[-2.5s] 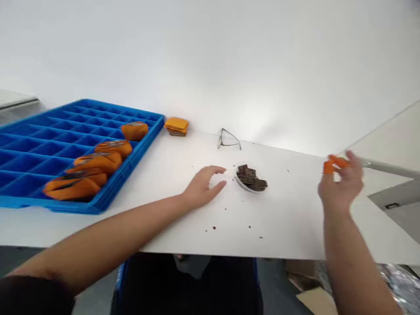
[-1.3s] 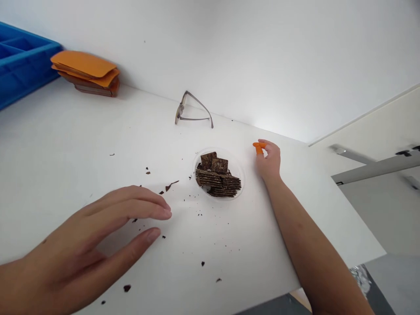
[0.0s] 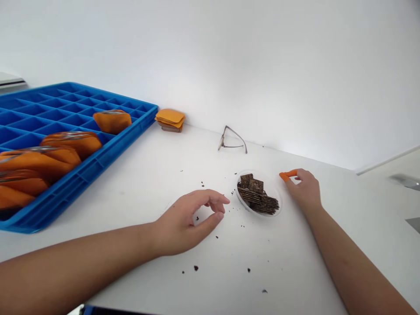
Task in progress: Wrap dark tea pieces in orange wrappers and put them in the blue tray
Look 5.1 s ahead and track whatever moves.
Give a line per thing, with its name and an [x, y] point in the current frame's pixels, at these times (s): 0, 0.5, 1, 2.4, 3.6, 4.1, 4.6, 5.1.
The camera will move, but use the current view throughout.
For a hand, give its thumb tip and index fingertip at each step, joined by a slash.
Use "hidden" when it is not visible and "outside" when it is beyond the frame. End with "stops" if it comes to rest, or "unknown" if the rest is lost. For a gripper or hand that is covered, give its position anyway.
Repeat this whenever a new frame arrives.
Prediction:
left hand: [220, 213]/[227, 204] [221, 222]/[225, 194] [219, 214]/[226, 195] [218, 228]/[234, 220] [220, 217]/[227, 211] [226, 220]/[228, 214] [232, 229]/[233, 225] [229, 236]/[224, 234]
right hand: [283, 174]/[286, 177] [292, 176]/[292, 177] [295, 175]/[292, 172] [289, 174]/[289, 173] [284, 179]/[285, 175] unknown

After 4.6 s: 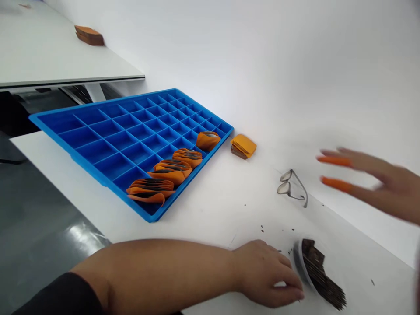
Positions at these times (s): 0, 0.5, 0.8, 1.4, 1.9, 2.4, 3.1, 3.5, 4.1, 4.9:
bundle of orange packets: [208, 141] [205, 141] [205, 141] [211, 130] [194, 143] [194, 145] [195, 146] [195, 147] [196, 149] [199, 147]
left hand: [304, 304]/[296, 293] [299, 310]/[285, 297] [286, 296]/[273, 292] [288, 294]/[288, 285] unknown
right hand: [319, 175]/[321, 161] [206, 142]/[207, 136] [206, 141]/[208, 140] [212, 134]/[211, 133] [199, 144]/[197, 138] [204, 147]/[200, 146] [204, 149]/[198, 148] [204, 149]/[200, 151] [202, 153]/[197, 153] [286, 130]/[284, 130]

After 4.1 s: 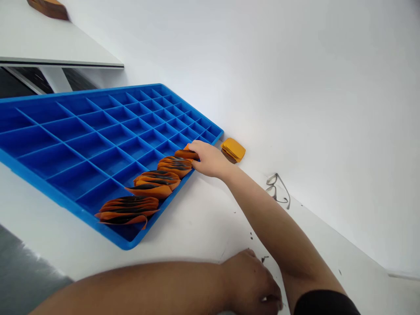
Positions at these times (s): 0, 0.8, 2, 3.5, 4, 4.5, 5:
orange wrapper pouch: [234, 148] [234, 148] [231, 145] [247, 137] [260, 136] outside [324, 293]
left hand: [281, 312]/[273, 304] [278, 300]/[277, 299] [266, 305]/[267, 304] [272, 310]/[274, 306] [274, 303]/[281, 302] [281, 255]/[270, 220] outside/[314, 266]
right hand: [192, 160]/[186, 159] [276, 138]/[274, 137] [225, 149]/[235, 132] [242, 134]/[267, 117] [253, 134]/[284, 107] [345, 294]/outside outside/[339, 269]

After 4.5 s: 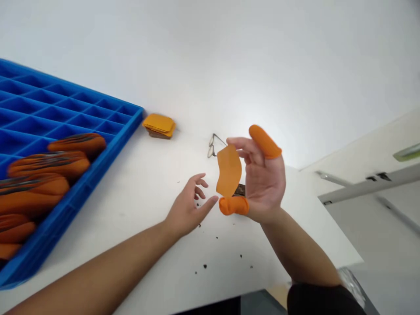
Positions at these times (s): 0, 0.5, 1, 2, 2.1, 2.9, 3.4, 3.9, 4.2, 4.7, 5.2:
orange wrapper pouch: [228, 171] [226, 205] [220, 205] [216, 209] [216, 209] [217, 210] [223, 194] [215, 194] [214, 194] [210, 191] [219, 197]
left hand: [215, 197]/[205, 176] [232, 234]/[231, 191] [222, 227]/[224, 187] [221, 229]/[224, 195] [222, 229]/[223, 194] [219, 229]/[226, 198] [229, 215]/[229, 204] [220, 199]/[222, 204] [223, 206]/[222, 219] [216, 195]/[203, 215] [221, 201]/[211, 210]
right hand: [218, 197]/[256, 128] [222, 235]/[235, 183] [218, 224]/[220, 190] [219, 228]/[218, 196] [217, 232]/[217, 197] [229, 217]/[224, 209] [238, 198]/[237, 200] [222, 204]/[222, 208] [224, 205]/[224, 220] [229, 196]/[227, 192] [221, 208]/[226, 209]

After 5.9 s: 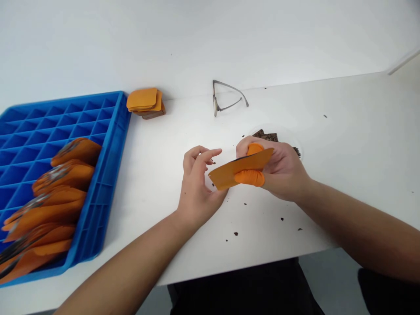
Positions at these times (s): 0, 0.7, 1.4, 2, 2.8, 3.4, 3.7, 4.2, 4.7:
orange wrapper pouch: [239, 169] [230, 165] [228, 207] [224, 192] [222, 196] [216, 193] [220, 192] [228, 189] [227, 192]
left hand: [231, 179]/[223, 152] [229, 179]/[225, 154] [265, 228]/[243, 153] [255, 212]/[237, 151] [232, 214]/[236, 169] [232, 203]/[231, 165] [233, 202]/[229, 163] [245, 201]/[232, 168] [234, 205]/[237, 169]
right hand: [233, 182]/[254, 176] [238, 165]/[230, 168] [227, 199]/[238, 193] [228, 191]/[219, 193] [221, 199]/[221, 188] [237, 201]/[216, 188] [227, 200]/[222, 191] [222, 213]/[230, 192] [243, 215]/[222, 192]

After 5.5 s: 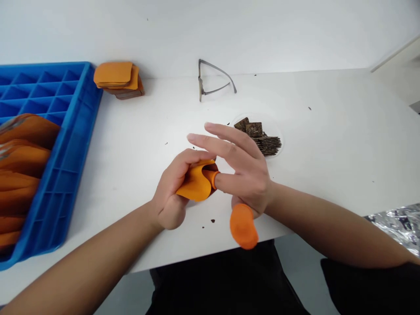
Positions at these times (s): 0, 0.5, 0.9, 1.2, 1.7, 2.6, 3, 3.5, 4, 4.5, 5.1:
orange wrapper pouch: [196, 181] [187, 173] [180, 173] [193, 177] [183, 178] [193, 189] [189, 187] [184, 182] [186, 181] [185, 179] [188, 183]
left hand: [187, 199]/[214, 159] [192, 186]/[210, 154] [196, 200]/[202, 148] [203, 189]/[210, 150] [198, 189]/[205, 156] [210, 199]/[209, 168] [203, 188]/[207, 168] [203, 184]/[203, 164] [197, 181]/[200, 164] [196, 184]/[198, 163] [198, 184]/[203, 168]
right hand: [207, 237]/[213, 190] [225, 189]/[190, 190] [219, 205]/[187, 189] [228, 192]/[190, 186] [223, 194]/[171, 169] [206, 243]/[207, 199] [205, 257]/[200, 195] [221, 248]/[215, 189] [282, 98]/[279, 91] [277, 103]/[276, 105] [259, 127]/[257, 127]

